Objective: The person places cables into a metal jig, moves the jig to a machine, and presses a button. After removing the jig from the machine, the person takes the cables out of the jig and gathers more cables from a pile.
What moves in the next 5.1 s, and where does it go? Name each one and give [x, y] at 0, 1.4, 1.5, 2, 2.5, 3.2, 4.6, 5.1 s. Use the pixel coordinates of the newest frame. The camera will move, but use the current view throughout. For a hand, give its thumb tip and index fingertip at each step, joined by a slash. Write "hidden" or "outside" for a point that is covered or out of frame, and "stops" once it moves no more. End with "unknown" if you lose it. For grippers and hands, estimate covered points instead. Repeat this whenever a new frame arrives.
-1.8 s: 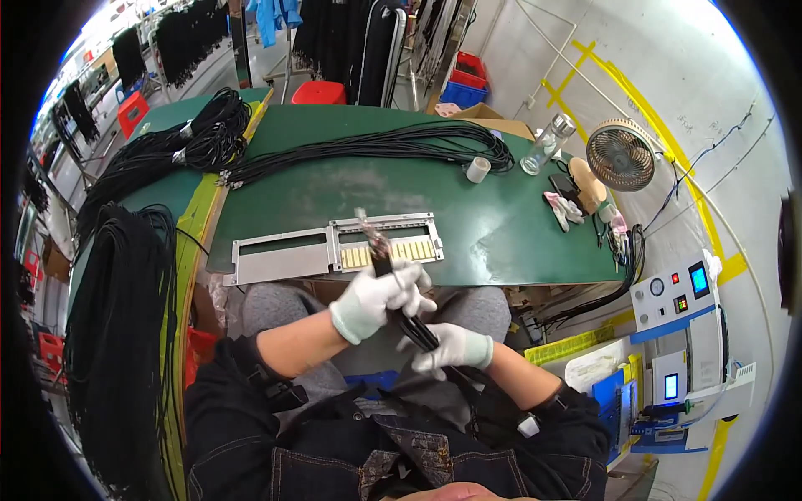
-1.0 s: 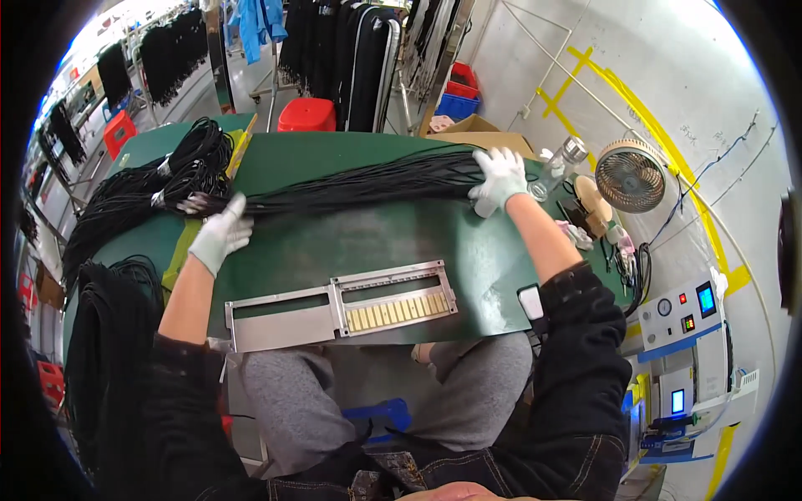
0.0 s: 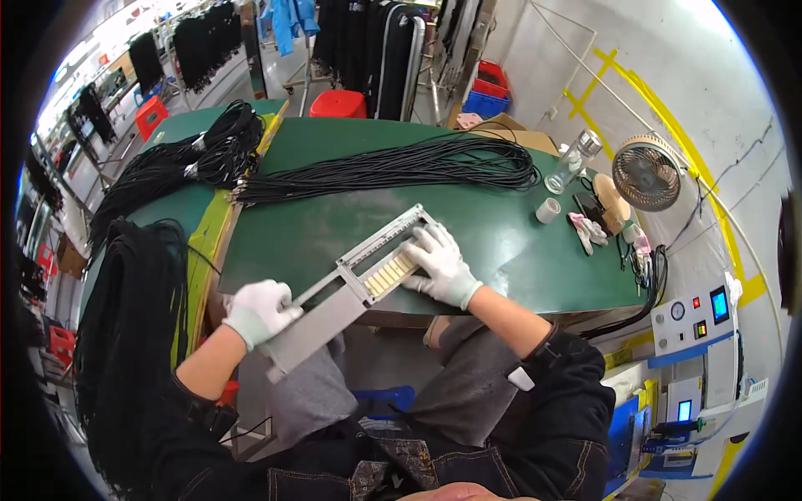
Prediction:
slotted metal jig: [355, 286] [369, 283] [368, 284] [370, 283] [371, 281] [370, 280] [346, 302] [346, 302]
looped black cable bundle: hidden hidden hidden [118, 249] [117, 252] [117, 255] [123, 307] [174, 341]
left hand: [293, 308]/[282, 303] [127, 248]/[132, 251] [127, 249]/[133, 253] [123, 253]/[128, 256] [130, 256]/[129, 258] [133, 258]/[127, 261] [151, 319]/[147, 323] [178, 360]/[164, 351]
right hand: [410, 282]/[408, 244] [414, 272]/[417, 235] [414, 273]/[415, 236] [416, 270]/[417, 236] [418, 268]/[417, 236] [415, 270]/[414, 236] [270, 290]/[261, 285] [142, 310]/[145, 315]

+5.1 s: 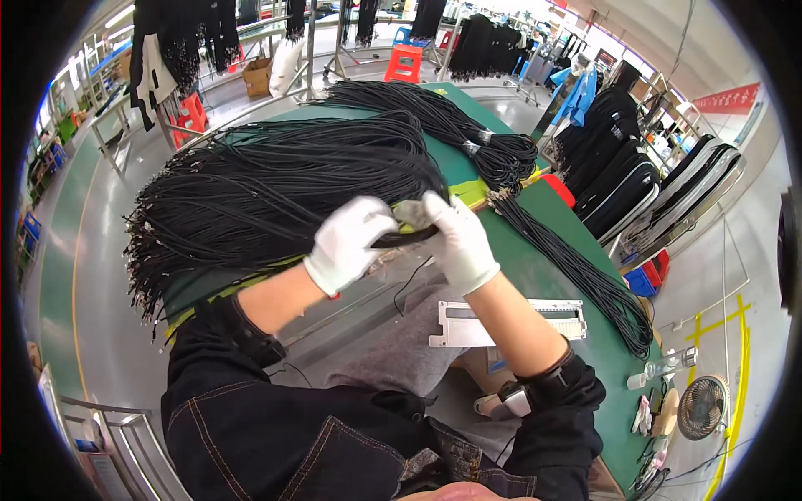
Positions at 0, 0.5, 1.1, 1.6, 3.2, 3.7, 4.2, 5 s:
slotted metal jig: [482, 326] [482, 326] [482, 326] [482, 326] [516, 328] [517, 326] [527, 322] [525, 323]
looped black cable bundle: [414, 233] [406, 171] [425, 189] [514, 280] [602, 388] [604, 393] [614, 387] [607, 372]
left hand: [387, 244]/[388, 228] [310, 153]/[326, 142] [232, 109]/[237, 99] [404, 184]/[403, 175] [495, 318]/[508, 296] [492, 326]/[504, 299] [507, 301]/[516, 282] [522, 296]/[530, 287]
right hand: [430, 194]/[413, 196] [490, 185]/[479, 194] [621, 243]/[607, 246] [644, 360]/[646, 355] [572, 349]/[575, 339] [573, 360]/[578, 345] [582, 347]/[591, 339] [550, 334]/[555, 329]

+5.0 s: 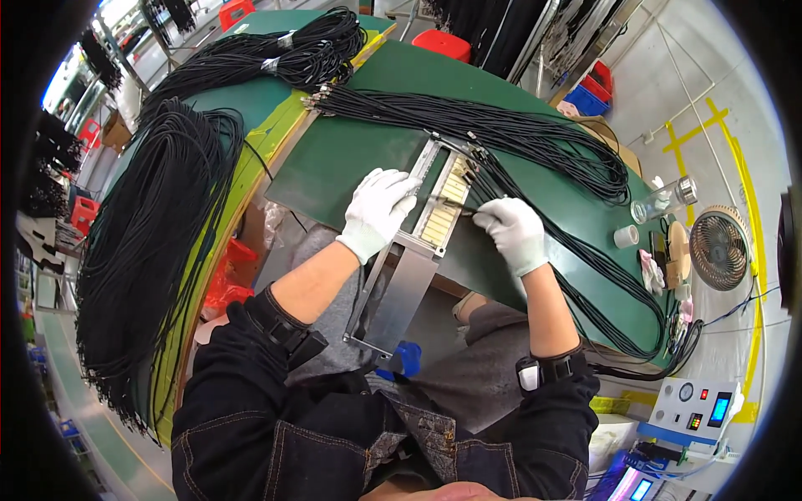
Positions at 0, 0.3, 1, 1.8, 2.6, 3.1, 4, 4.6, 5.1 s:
left hand: [409, 199]/[414, 183] [405, 194]/[402, 184] [409, 216]/[400, 213] [398, 203]/[399, 197] [418, 216]/[409, 211] [417, 225]/[409, 224] [395, 202]/[397, 196] [426, 244]/[432, 224] [427, 222]/[424, 211]
right hand: [474, 227]/[479, 217] [475, 219]/[478, 213] [450, 240]/[456, 233] [456, 241]/[458, 240] [456, 225]/[462, 217] [430, 240]/[435, 224] [454, 233]/[460, 233] [464, 222]/[471, 220] [440, 224]/[446, 215]

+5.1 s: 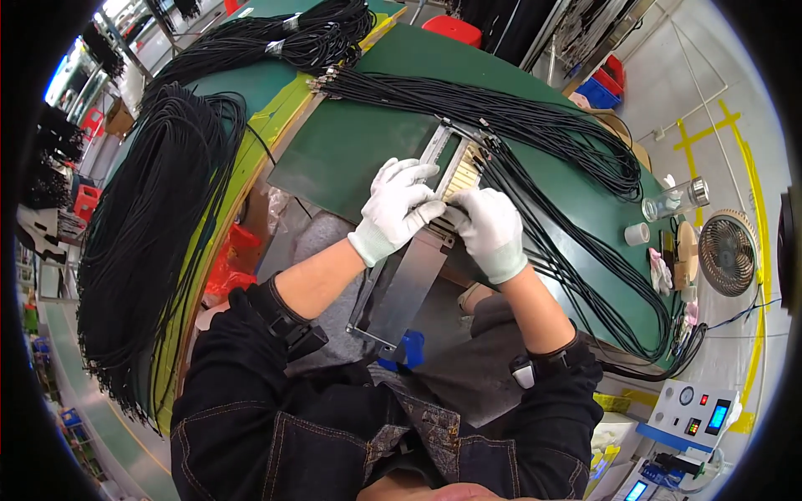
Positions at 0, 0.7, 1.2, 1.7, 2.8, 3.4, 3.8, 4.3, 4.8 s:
left hand: [436, 210]/[433, 199] [434, 223]/[428, 215] [437, 210]/[428, 203] [438, 212]/[424, 207] [424, 194]/[413, 194] [405, 177]/[407, 170] [407, 180]/[411, 174] [420, 195]/[422, 187] [441, 224]/[447, 207]
right hand: [449, 212]/[455, 203] [440, 229]/[446, 222] [436, 228]/[440, 222] [436, 227]/[443, 216] [449, 225]/[456, 214] [471, 218]/[476, 217] [469, 223]/[475, 223] [464, 214]/[472, 218] [494, 195]/[501, 194]

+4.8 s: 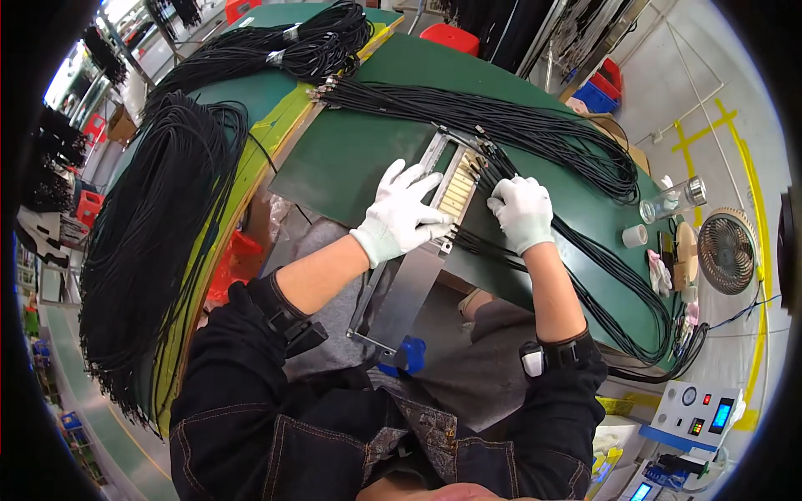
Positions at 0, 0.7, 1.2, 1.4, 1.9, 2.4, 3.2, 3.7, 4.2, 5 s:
left hand: [441, 230]/[446, 213] [436, 209]/[433, 204] [433, 206]/[430, 204] [431, 201]/[426, 201] [412, 184]/[408, 179] [428, 202]/[431, 191] [434, 197]/[431, 189] [434, 188]/[428, 179] [441, 210]/[435, 204] [414, 176]/[410, 171]
right hand: [493, 201]/[500, 199] [444, 222]/[453, 211] [440, 214]/[445, 206] [451, 218]/[456, 212] [465, 215]/[470, 212] [462, 217]/[469, 219] [491, 195]/[498, 193] [476, 201]/[481, 196] [450, 220]/[454, 210] [476, 210]/[479, 206]

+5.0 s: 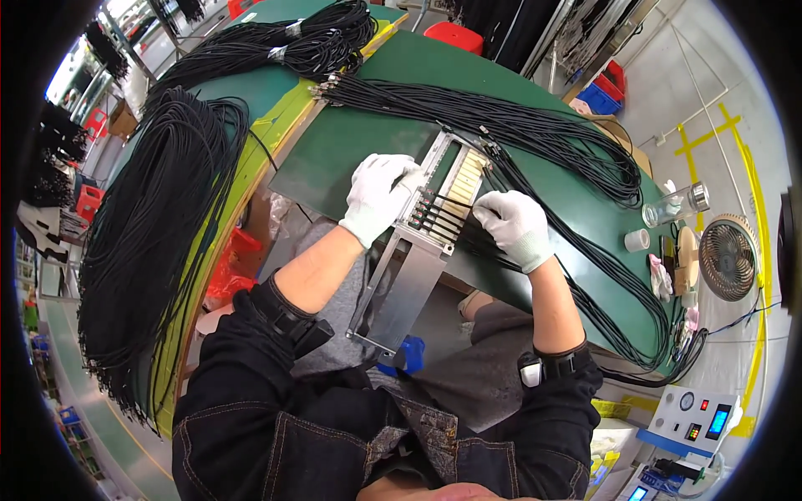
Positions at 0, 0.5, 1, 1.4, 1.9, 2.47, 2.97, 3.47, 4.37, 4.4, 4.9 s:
left hand: [416, 177]/[412, 172] [418, 181]/[423, 174] [440, 208]/[447, 190] [444, 215]/[451, 202] [436, 199]/[433, 194] [431, 183]/[425, 176] [418, 177]/[423, 173] [448, 217]/[452, 200] [459, 193]/[450, 187] [454, 190]/[446, 183] [421, 168]/[419, 168]
right hand: [478, 212]/[480, 208] [480, 213]/[481, 212] [473, 214]/[477, 210] [497, 199]/[503, 198] [444, 205]/[452, 195] [470, 204]/[474, 197] [466, 209]/[469, 208] [499, 192]/[506, 191] [468, 207]/[474, 198] [470, 206]/[476, 198] [475, 192]/[478, 188]

